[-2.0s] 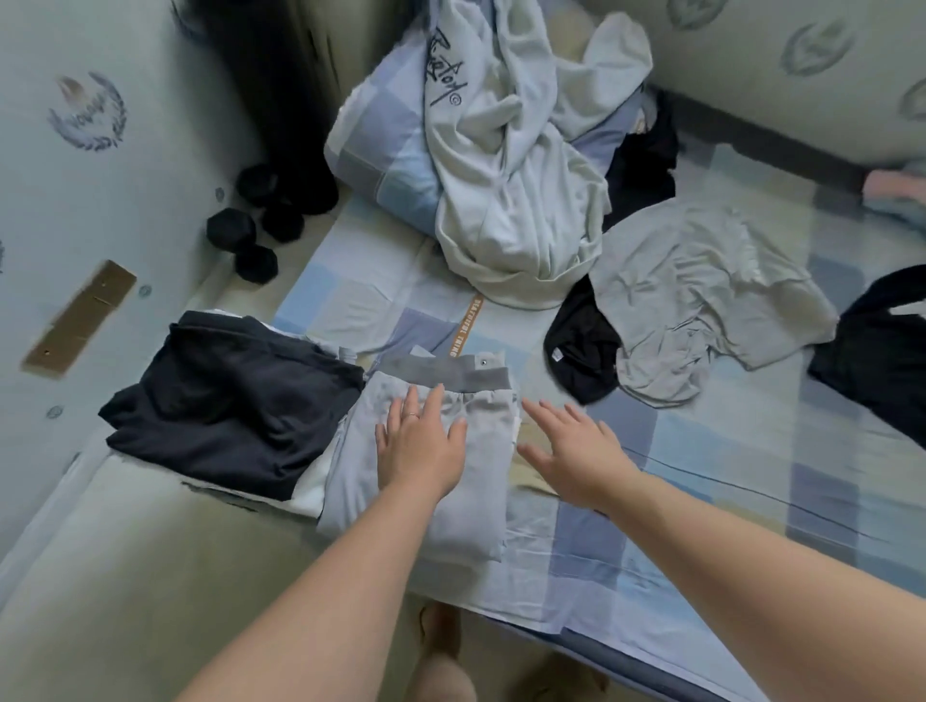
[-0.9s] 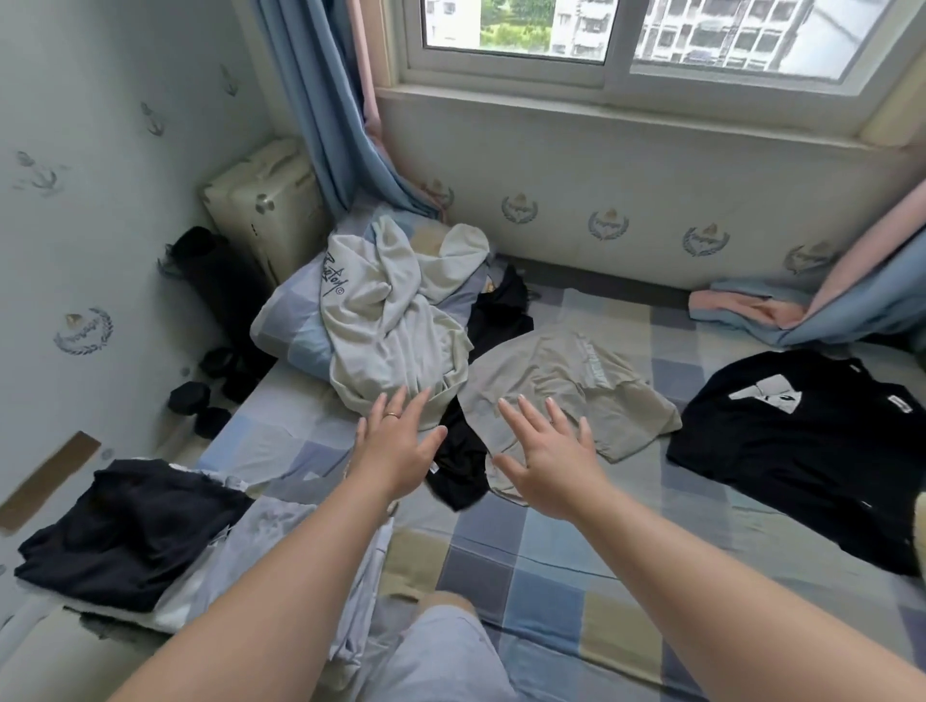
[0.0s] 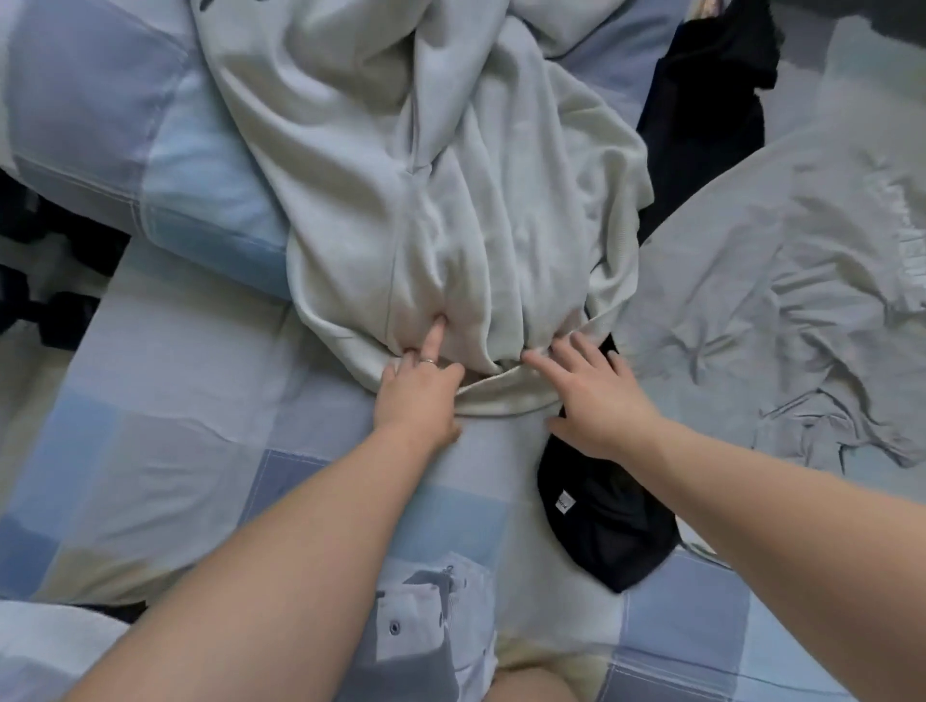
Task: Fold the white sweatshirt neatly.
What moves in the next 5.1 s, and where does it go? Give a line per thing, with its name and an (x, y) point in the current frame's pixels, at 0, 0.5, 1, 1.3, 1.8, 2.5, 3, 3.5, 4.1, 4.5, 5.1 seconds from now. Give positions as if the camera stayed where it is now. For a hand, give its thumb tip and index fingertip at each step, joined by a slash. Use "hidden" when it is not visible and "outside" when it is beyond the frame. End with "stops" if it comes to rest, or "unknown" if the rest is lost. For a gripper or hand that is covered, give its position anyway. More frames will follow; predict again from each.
white sweatshirt: (441, 145) (438, 96) hidden hidden hidden hidden hidden hidden hidden hidden hidden
left hand: (460, 423)/(454, 381) (466, 392)/(453, 386) unknown
right hand: (551, 418)/(526, 351) (576, 373)/(594, 386) unknown

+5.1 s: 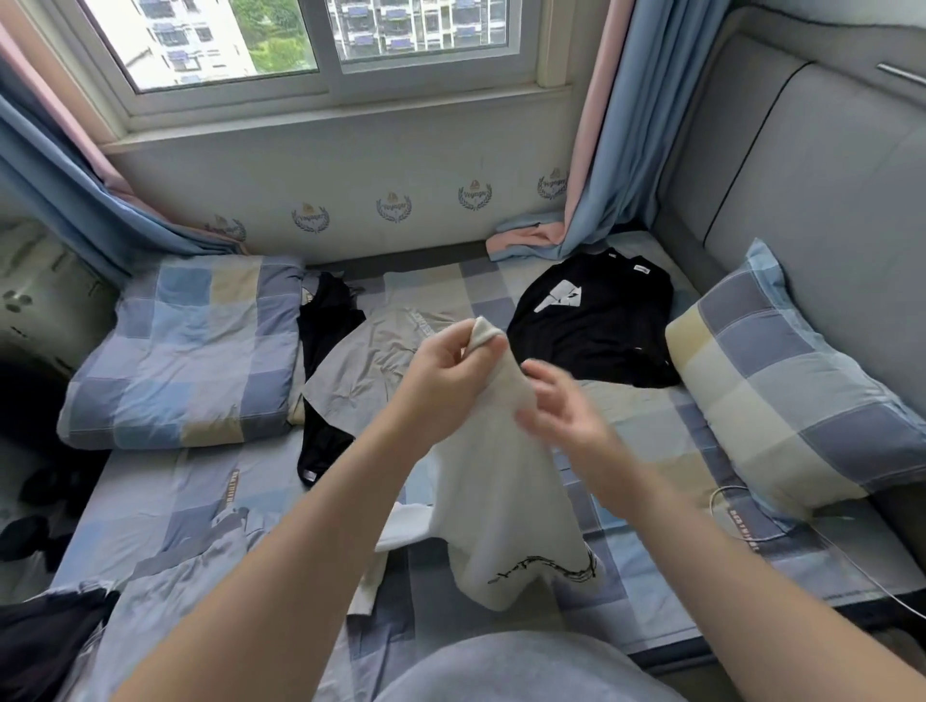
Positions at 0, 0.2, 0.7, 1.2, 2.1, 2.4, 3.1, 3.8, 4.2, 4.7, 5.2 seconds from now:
white sweatshirt: (506, 485) (471, 481) (521, 496) (520, 478) (471, 510) (566, 512) (483, 483) (493, 487) (437, 473) (444, 466) (507, 471)
left hand: (503, 336)/(487, 364) (481, 313)/(466, 340) (432, 369)/(440, 378) (437, 365)/(447, 387) (430, 350)/(392, 310) (478, 375)/(479, 386) (495, 396)/(437, 407) (471, 373)/(408, 378) (423, 301)/(382, 345) (341, 279)/(304, 312) (484, 368)/(469, 343)
right hand: (511, 409)/(514, 371) (497, 442)/(492, 451) (555, 354)/(564, 384) (590, 325)/(573, 335) (498, 366)/(527, 407) (496, 308)/(505, 342) (513, 296)/(524, 331) (499, 307)/(520, 337) (466, 359)/(479, 324) (495, 383)/(515, 409) (492, 303)/(504, 341)

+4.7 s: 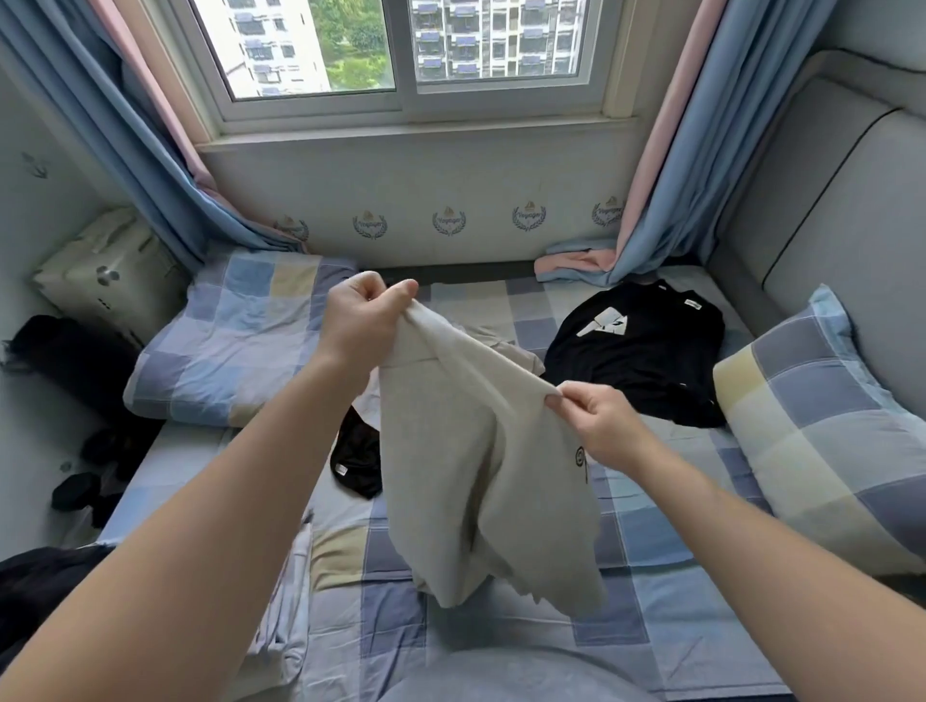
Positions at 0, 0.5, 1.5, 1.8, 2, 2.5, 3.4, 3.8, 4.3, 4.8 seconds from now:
white sweatshirt: (489, 470) (554, 482) (548, 452) (492, 466) (485, 470) (568, 503) (499, 420) (472, 405) (324, 358) (233, 319)
left hand: (414, 281)/(379, 308) (541, 379)/(528, 353) (475, 331)/(488, 354) (470, 312)/(485, 328) (414, 297)/(416, 309) (532, 414)/(527, 416) (418, 284)/(438, 256) (392, 149)/(414, 165) outside/(275, 8) (43, 39)/(58, 64)
right hand: (545, 397)/(563, 425) (555, 317)/(562, 355) (600, 302)/(585, 297) (492, 503)/(497, 486) (548, 445)/(563, 462) (559, 316)/(550, 349) (563, 196)/(556, 234) (457, 193)/(457, 196) (400, 196)/(401, 220) outside/(400, 8)

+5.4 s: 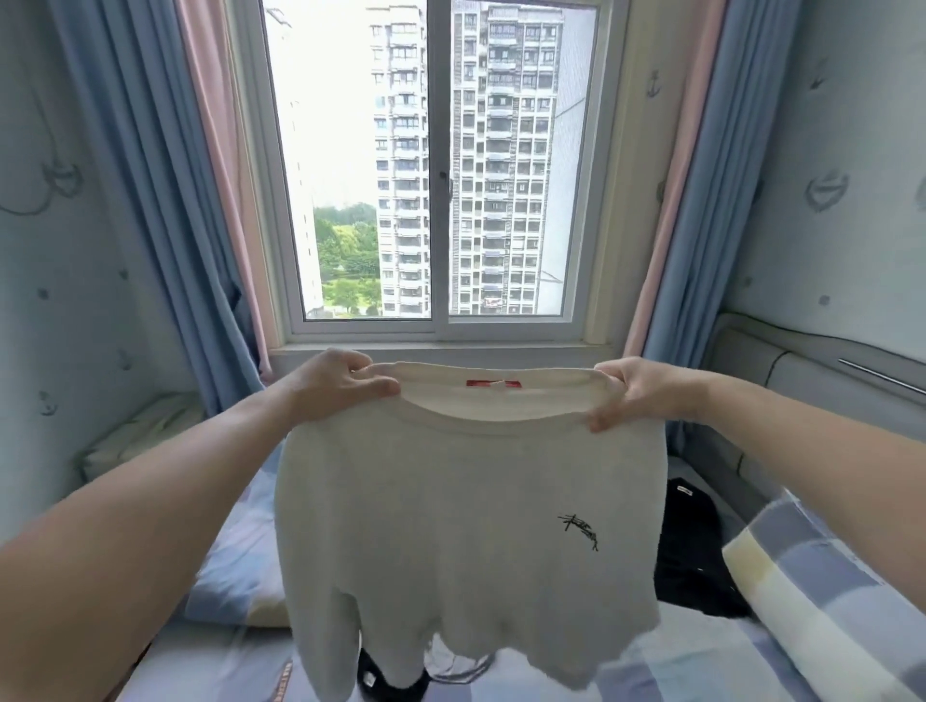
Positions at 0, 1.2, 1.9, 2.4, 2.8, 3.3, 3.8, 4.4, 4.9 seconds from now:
white sweatshirt: (475, 536) outside (520, 695) (520, 695) (536, 691) (569, 683) (593, 676) (589, 676) (559, 691)
left hand: (403, 383)/(358, 396) (463, 514)/(448, 533) (483, 627)/(469, 604) outside outside/(626, 696) (677, 700)/(675, 681) outside outside/(694, 684) outside/(723, 687)
right hand: (588, 434)/(583, 412) (738, 515)/(756, 552) (547, 621)/(562, 603) outside outside outside/(761, 693) outside outside/(778, 696) outside

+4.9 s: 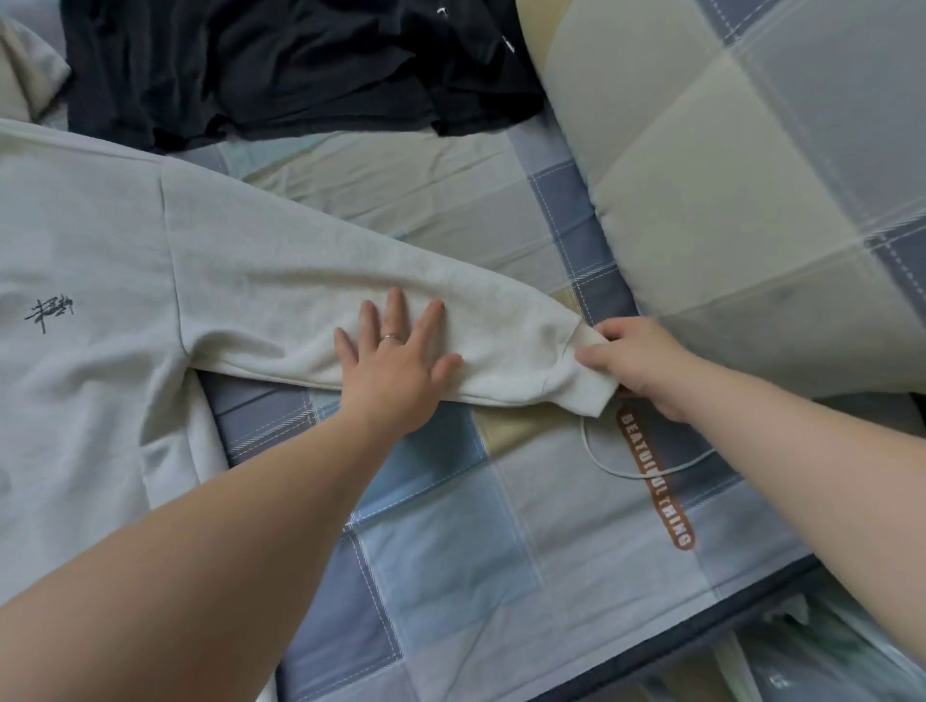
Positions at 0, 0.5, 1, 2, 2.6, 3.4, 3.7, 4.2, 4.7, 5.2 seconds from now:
white sweatshirt: (65, 420) (51, 428) (51, 428) outside outside outside outside outside outside outside
left hand: (454, 349)/(434, 299) (466, 352)/(461, 303) (368, 387)/(371, 343) outside/(165, 688) outside/(203, 695) outside outside outside outside outside
right hand: (582, 358)/(575, 356) (525, 351)/(522, 285) (498, 338)/(522, 293) (237, 664)/(278, 654) (302, 679)/(316, 681) outside outside outside outside outside

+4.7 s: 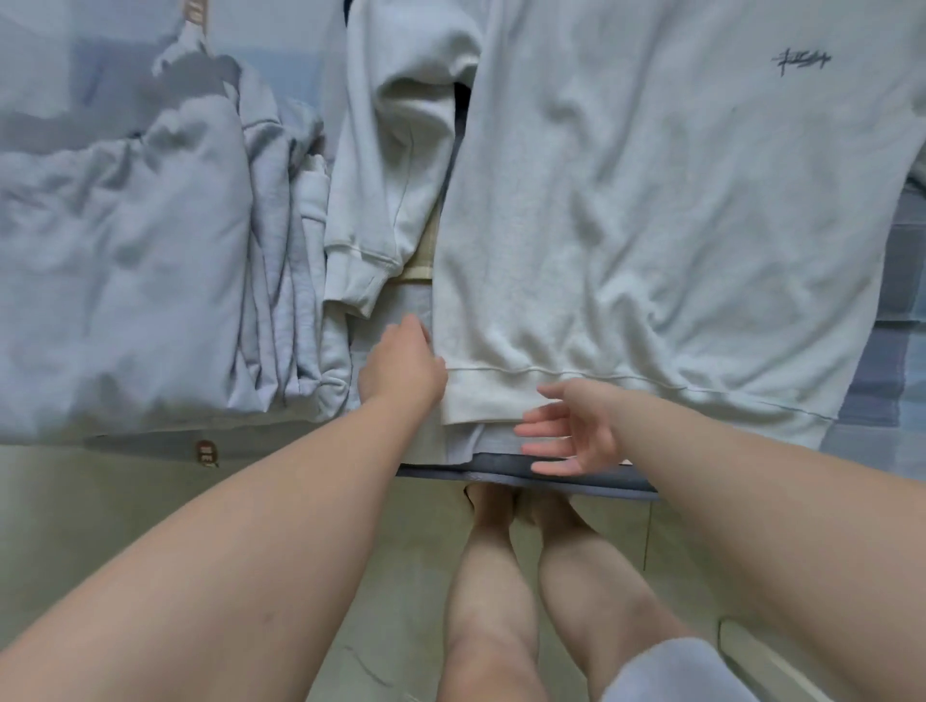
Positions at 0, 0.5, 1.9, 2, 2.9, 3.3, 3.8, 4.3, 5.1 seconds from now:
white sweatshirt: (673, 166) (638, 122) outside outside outside outside outside (544, 40) (779, 67)
left hand: (431, 352)/(422, 340) (366, 106)/(332, 93) outside/(44, 29) outside/(48, 29) (173, 34)/outside (182, 54)/outside (99, 15)/(49, 13) outside outside
right hand: (537, 393)/(525, 421) (490, 155)/(491, 158) (252, 55)/outside (240, 57)/(257, 4) (207, 35)/outside (260, 51)/outside (240, 37)/outside outside outside

